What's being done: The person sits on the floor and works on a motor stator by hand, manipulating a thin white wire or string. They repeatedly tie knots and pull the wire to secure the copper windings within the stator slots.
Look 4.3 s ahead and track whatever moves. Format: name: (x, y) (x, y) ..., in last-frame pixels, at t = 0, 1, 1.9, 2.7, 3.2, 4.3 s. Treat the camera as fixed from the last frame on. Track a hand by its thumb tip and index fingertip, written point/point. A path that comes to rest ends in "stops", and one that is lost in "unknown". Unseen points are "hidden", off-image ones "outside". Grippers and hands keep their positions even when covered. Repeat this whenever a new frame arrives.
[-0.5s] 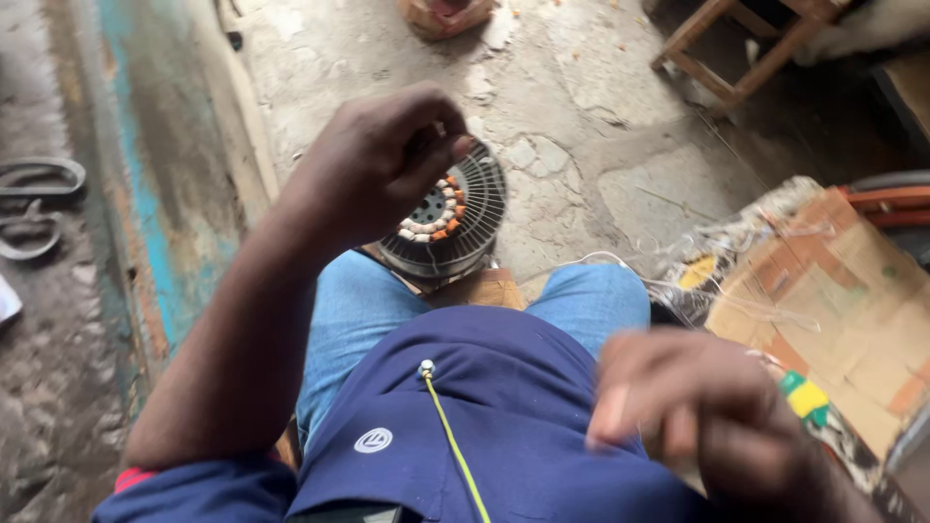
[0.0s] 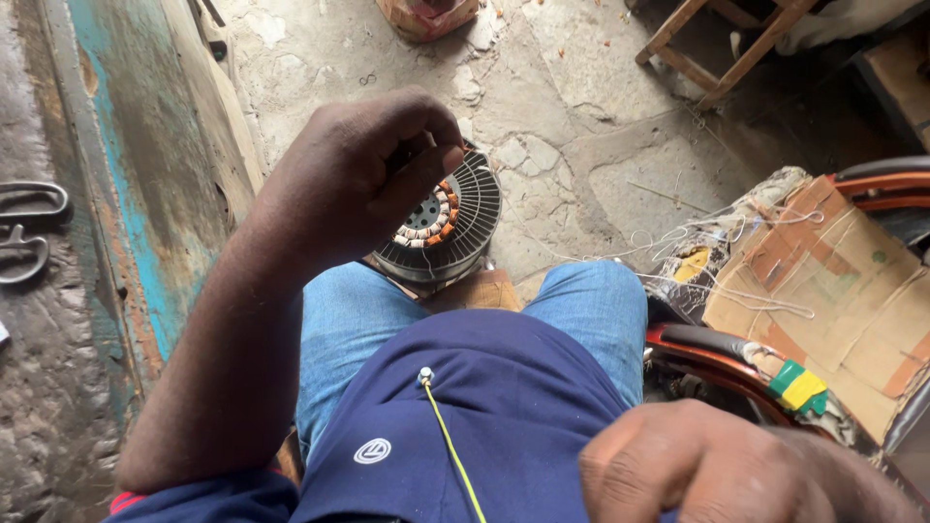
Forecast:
thin white string: hidden (521, 173) (558, 196) (518, 123) (599, 201) (459, 151)
left hand: (461, 158)/(446, 147) (481, 166)/(464, 155) (320, 45)/(336, 55) (248, 14)/(257, 25) (571, 204)/(571, 197) outside
right hand: outside (559, 200)/(565, 184) (620, 202)/(625, 203) (749, 190)/(750, 200) (584, 215)/(603, 208) (730, 212)/(746, 221)

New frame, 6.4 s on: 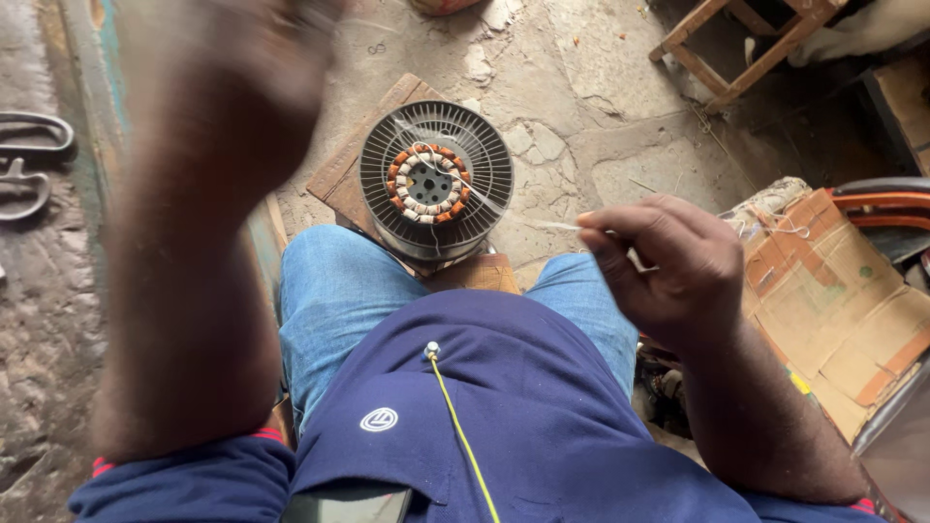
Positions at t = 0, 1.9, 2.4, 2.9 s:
thin white string: (482, 199) (576, 153) (481, 178) (510, 187)
right hand: (583, 223)/(593, 216) (690, 169)/(695, 183) (615, 187)/(626, 193) (608, 183)/(619, 190)

